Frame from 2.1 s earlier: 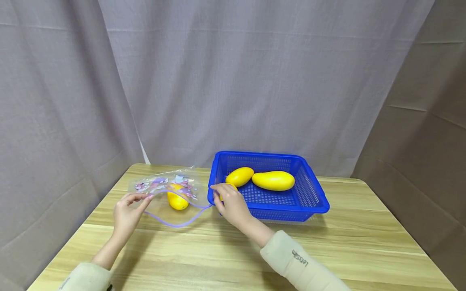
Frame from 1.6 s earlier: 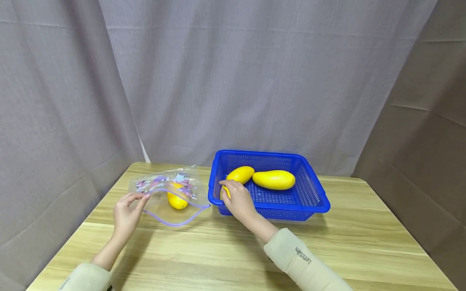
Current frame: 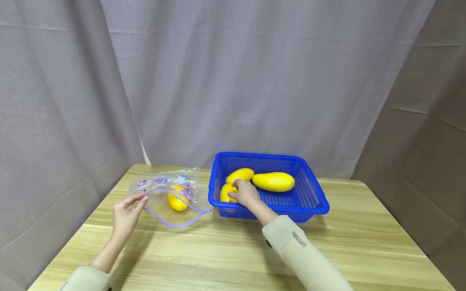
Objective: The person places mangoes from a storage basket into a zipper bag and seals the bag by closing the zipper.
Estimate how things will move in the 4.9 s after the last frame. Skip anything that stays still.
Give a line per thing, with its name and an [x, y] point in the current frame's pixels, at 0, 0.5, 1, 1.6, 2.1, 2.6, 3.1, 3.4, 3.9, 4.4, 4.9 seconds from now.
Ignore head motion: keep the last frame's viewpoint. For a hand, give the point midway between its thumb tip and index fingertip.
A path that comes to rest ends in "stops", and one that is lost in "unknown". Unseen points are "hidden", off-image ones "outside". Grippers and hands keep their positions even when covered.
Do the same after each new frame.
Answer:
yellow mango: [228, 194] [228, 194] [228, 193] [227, 192] [228, 192] [229, 190] [232, 186] [234, 183] [236, 179] [236, 176] [231, 178]
right hand: [239, 189] [237, 191] [235, 191] [233, 191] [236, 191] [237, 187] [240, 182] [243, 179] [245, 176] [245, 173] [240, 176]

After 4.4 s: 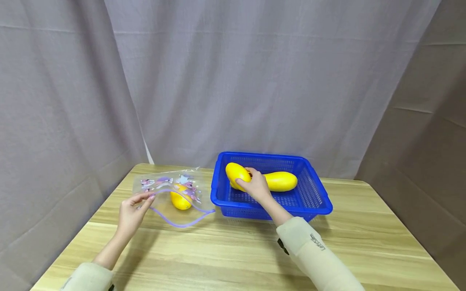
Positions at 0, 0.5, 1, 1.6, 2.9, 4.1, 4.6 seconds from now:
yellow mango: [239, 176] [233, 178] [222, 186] [206, 198] [190, 217] [185, 228] [182, 225]
left hand: [162, 195] [163, 194] [163, 195] [163, 194] [165, 194] [170, 200] [171, 201]
right hand: [248, 173] [243, 176] [233, 183] [218, 195] [199, 212] [194, 229] [189, 226]

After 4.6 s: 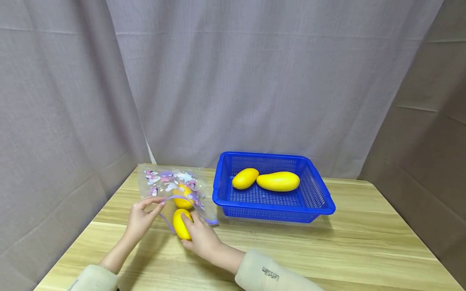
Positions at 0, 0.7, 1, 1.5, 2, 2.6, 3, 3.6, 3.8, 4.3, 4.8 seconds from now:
yellow mango: [183, 225] [179, 215] [177, 210] [177, 198] [176, 200] stops
right hand: [191, 226] [184, 221] [185, 219] [188, 210] [187, 216] [181, 221] [183, 223] [187, 223] [187, 223] [193, 225] [195, 226]

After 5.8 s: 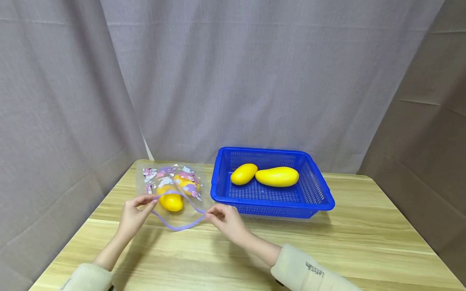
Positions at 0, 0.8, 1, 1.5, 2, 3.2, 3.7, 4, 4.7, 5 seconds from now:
right hand: [214, 215] [231, 207] [233, 204] [244, 194] [245, 186] [252, 180] [251, 181] [253, 176] [247, 179] [249, 177]

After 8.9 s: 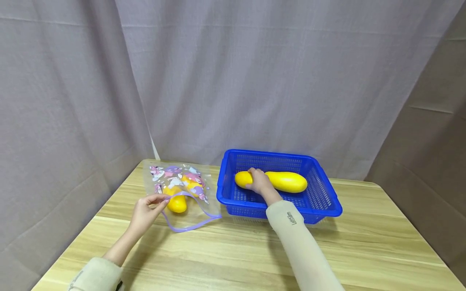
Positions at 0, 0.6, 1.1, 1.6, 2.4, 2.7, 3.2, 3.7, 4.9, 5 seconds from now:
right hand: [254, 178] [255, 179] [257, 180] [261, 181] stops

